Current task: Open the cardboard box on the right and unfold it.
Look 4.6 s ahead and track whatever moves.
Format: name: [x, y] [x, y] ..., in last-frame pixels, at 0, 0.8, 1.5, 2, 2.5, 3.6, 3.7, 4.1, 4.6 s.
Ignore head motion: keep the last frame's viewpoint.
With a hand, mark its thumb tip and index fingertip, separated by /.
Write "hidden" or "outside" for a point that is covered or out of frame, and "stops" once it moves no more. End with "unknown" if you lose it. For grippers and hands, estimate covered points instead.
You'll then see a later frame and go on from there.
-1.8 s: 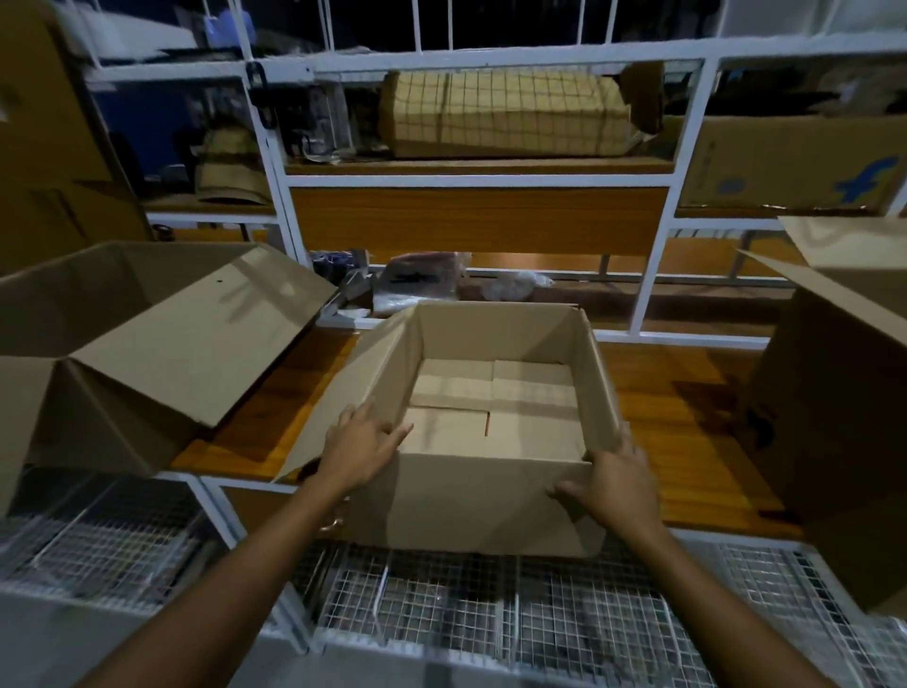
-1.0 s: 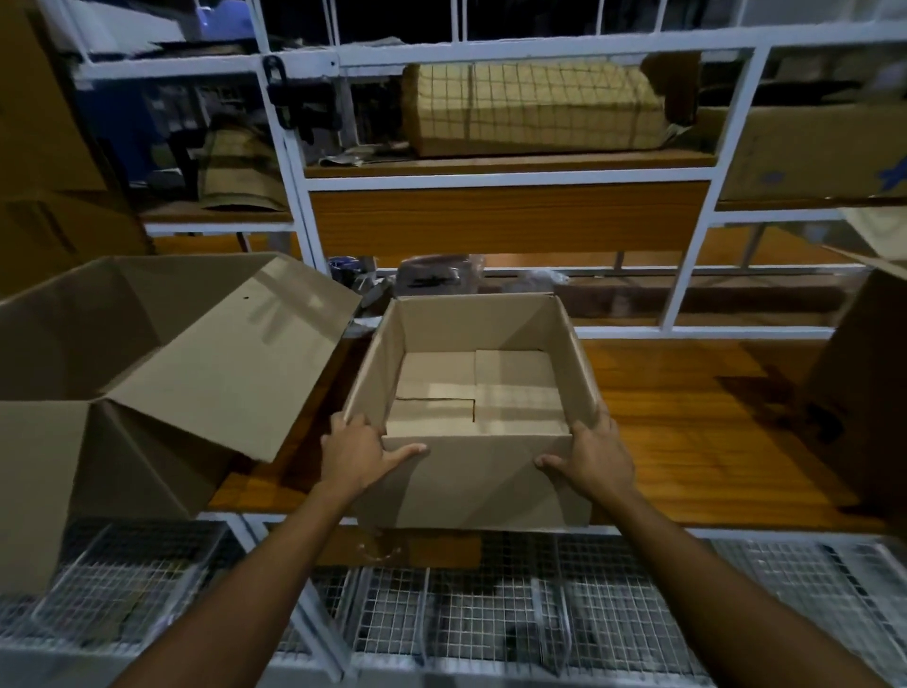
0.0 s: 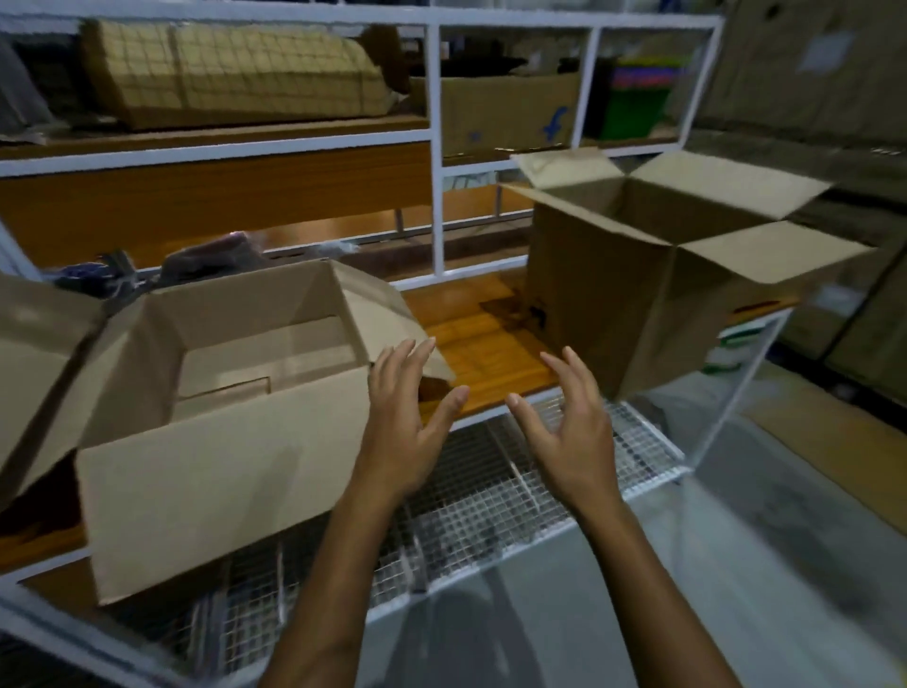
tall brown cardboard box: [659, 270] [659, 270] [612, 258] [559, 259] [540, 256] [511, 269] stops
left hand: [460, 384]/[433, 336] [756, 222]/[726, 196] [612, 223]/[600, 247] [559, 218]/[537, 238] [567, 208]/[557, 241] [797, 244]/[764, 240] [814, 254]/[780, 251] [816, 247]/[787, 239] [721, 227]/[703, 217]
right hand: [512, 394]/[540, 352] [782, 261]/[792, 234] [679, 222]/[681, 219] [624, 224]/[626, 210] [614, 228]/[616, 218] [816, 266]/[820, 243] [837, 273]/[841, 252] [850, 263]/[853, 245] [790, 226]/[790, 213]

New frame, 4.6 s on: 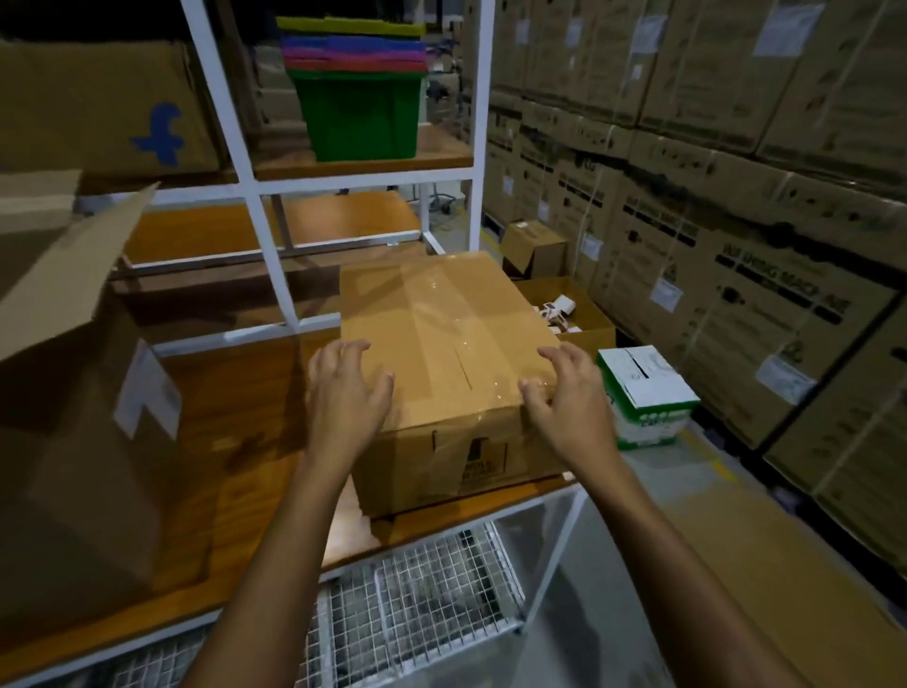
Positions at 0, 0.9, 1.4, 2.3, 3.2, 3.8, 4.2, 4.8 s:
taped yellow-brown cardboard box: [446, 376] [483, 388] [470, 383] [360, 392] [406, 397] [411, 414] [418, 411] [421, 399]
left hand: [388, 368]/[367, 340] [437, 412]/[400, 398] [465, 387]/[422, 366] [266, 375]/[284, 378] [315, 384]/[283, 362] [317, 411]/[340, 447] [410, 455]/[383, 419] [429, 417]/[421, 392]
right hand: [526, 376]/[544, 344] [599, 440]/[575, 465] [615, 404]/[565, 402] [435, 391]/[427, 346] [392, 423]/[392, 381] [456, 413]/[489, 425] [454, 463]/[454, 419] [449, 427]/[431, 395]

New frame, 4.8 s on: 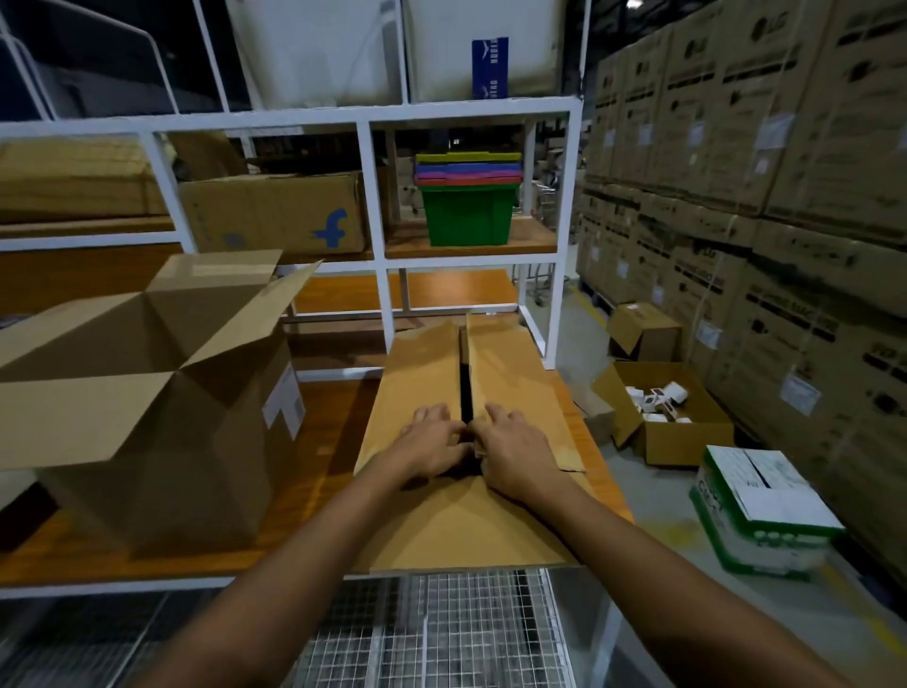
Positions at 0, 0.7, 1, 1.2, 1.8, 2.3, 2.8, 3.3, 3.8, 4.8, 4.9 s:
taped yellow-brown cardboard box: [468, 433] [503, 437] [484, 435] [460, 429] [478, 457] [475, 438] [467, 393] [471, 415] [475, 460] [466, 454] [465, 456]
left hand: [468, 445]/[469, 427] [512, 449]/[498, 439] [476, 431]/[467, 424] [403, 411]/[401, 398] [378, 479]/[375, 433] [445, 423]/[447, 404] [449, 337]/[440, 321] [445, 358]/[440, 339] [428, 434]/[403, 422] [433, 524]/[402, 482] [430, 485]/[402, 453]
right hand: [482, 454]/[472, 427] [574, 434]/[591, 443] [492, 454]/[511, 434] [516, 456]/[529, 438] [576, 477]/[576, 455] [499, 408]/[494, 386] [493, 344]/[491, 317] [497, 362]/[493, 330] [486, 425]/[494, 390] [486, 545]/[501, 478] [481, 515]/[507, 449]

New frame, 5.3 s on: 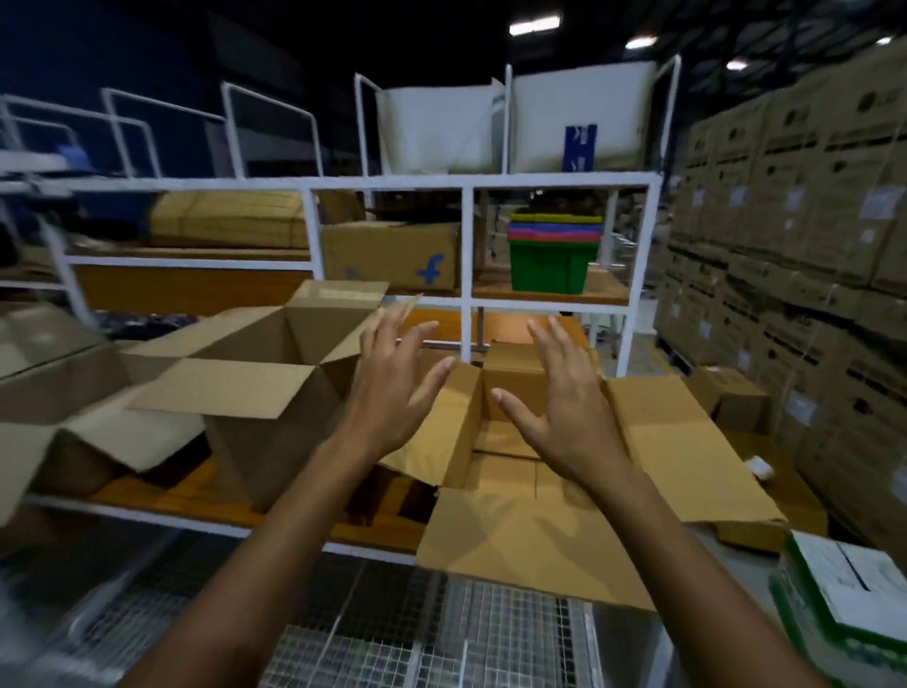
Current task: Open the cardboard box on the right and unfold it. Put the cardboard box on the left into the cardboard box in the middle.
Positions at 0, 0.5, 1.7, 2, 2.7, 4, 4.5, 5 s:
large deep cardboard box: hidden outside outside outside outside outside outside [134, 398]
left hand: [450, 355]/[438, 321] [134, 387]/[111, 341] outside outside outside outside outside outside
right hand: [494, 388]/[530, 320] [241, 395]/[276, 312] outside outside outside outside outside outside

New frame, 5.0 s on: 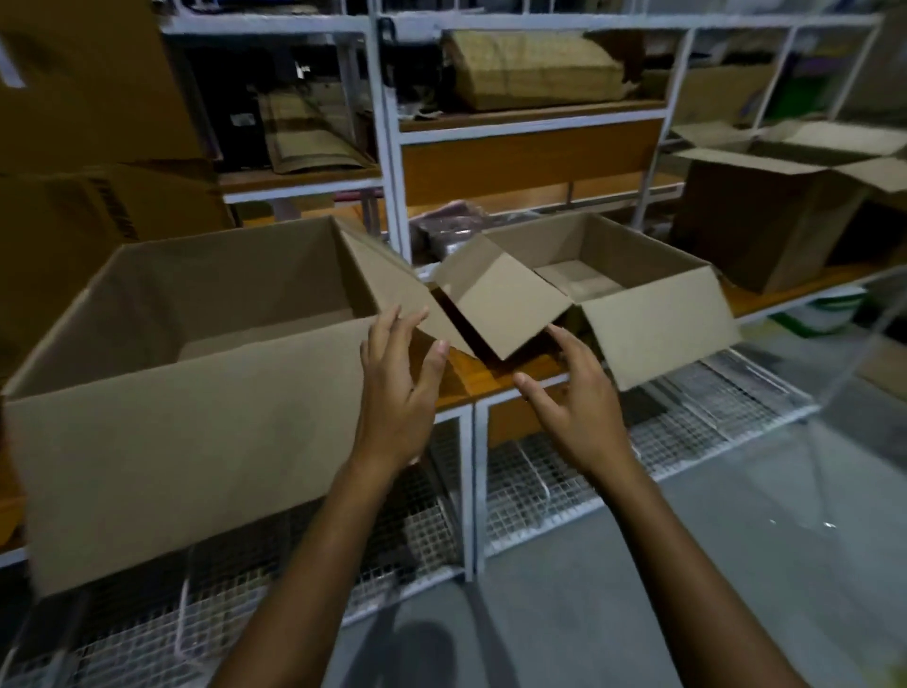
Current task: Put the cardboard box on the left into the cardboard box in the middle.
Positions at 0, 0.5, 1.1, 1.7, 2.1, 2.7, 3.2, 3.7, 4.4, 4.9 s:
shallow pale cardboard box: [581, 291] [581, 291] [581, 291] [575, 299] [576, 302] [596, 260] [572, 175] [428, 169] [236, 198] [186, 238]
left hand: [438, 339]/[428, 311] [654, 381]/[642, 362] [608, 305]/[593, 292] [584, 294]/[582, 298] [567, 293]/[550, 319] [546, 278]/[544, 292] [513, 193]/[501, 209] [276, 189]/[296, 214] outside/[10, 235] outside
right hand: [517, 371]/[548, 324] [740, 414]/[746, 382] [713, 318]/[718, 303] [702, 247]/[698, 273] [695, 268]/[696, 276] [743, 273]/[731, 284] [738, 195]/[733, 208] [589, 195]/[584, 205] [372, 189]/[364, 211] [320, 239]/[312, 263]

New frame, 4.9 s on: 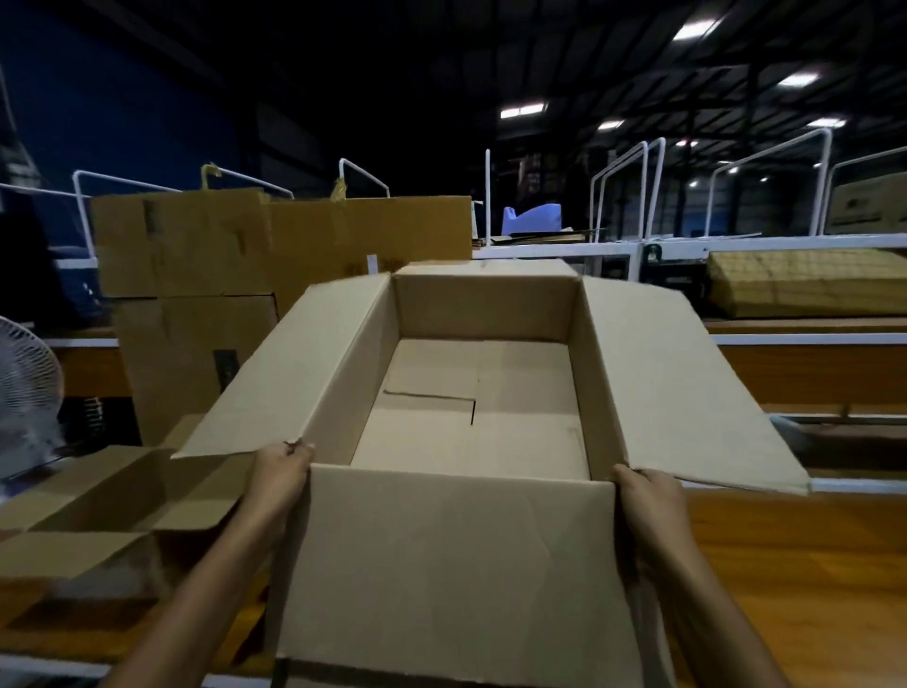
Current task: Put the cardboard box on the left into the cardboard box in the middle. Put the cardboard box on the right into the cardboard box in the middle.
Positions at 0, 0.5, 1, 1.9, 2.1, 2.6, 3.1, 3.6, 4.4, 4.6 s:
shallow pale cardboard box: [475, 433] [438, 501] [442, 534] [435, 506] [431, 516] [459, 521] hidden hidden hidden hidden
left hand: [312, 441]/[322, 459] [340, 485]/[331, 511] [368, 512]/[352, 509] [458, 547]/[416, 560] [464, 530]/[424, 571] [513, 586]/[513, 575] outside outside outside outside
right hand: [614, 471]/[601, 496] [583, 510]/[592, 532] [565, 561]/[587, 564] [535, 562]/[548, 560] [538, 574]/[557, 580] [587, 645]/[607, 588] outside unknown

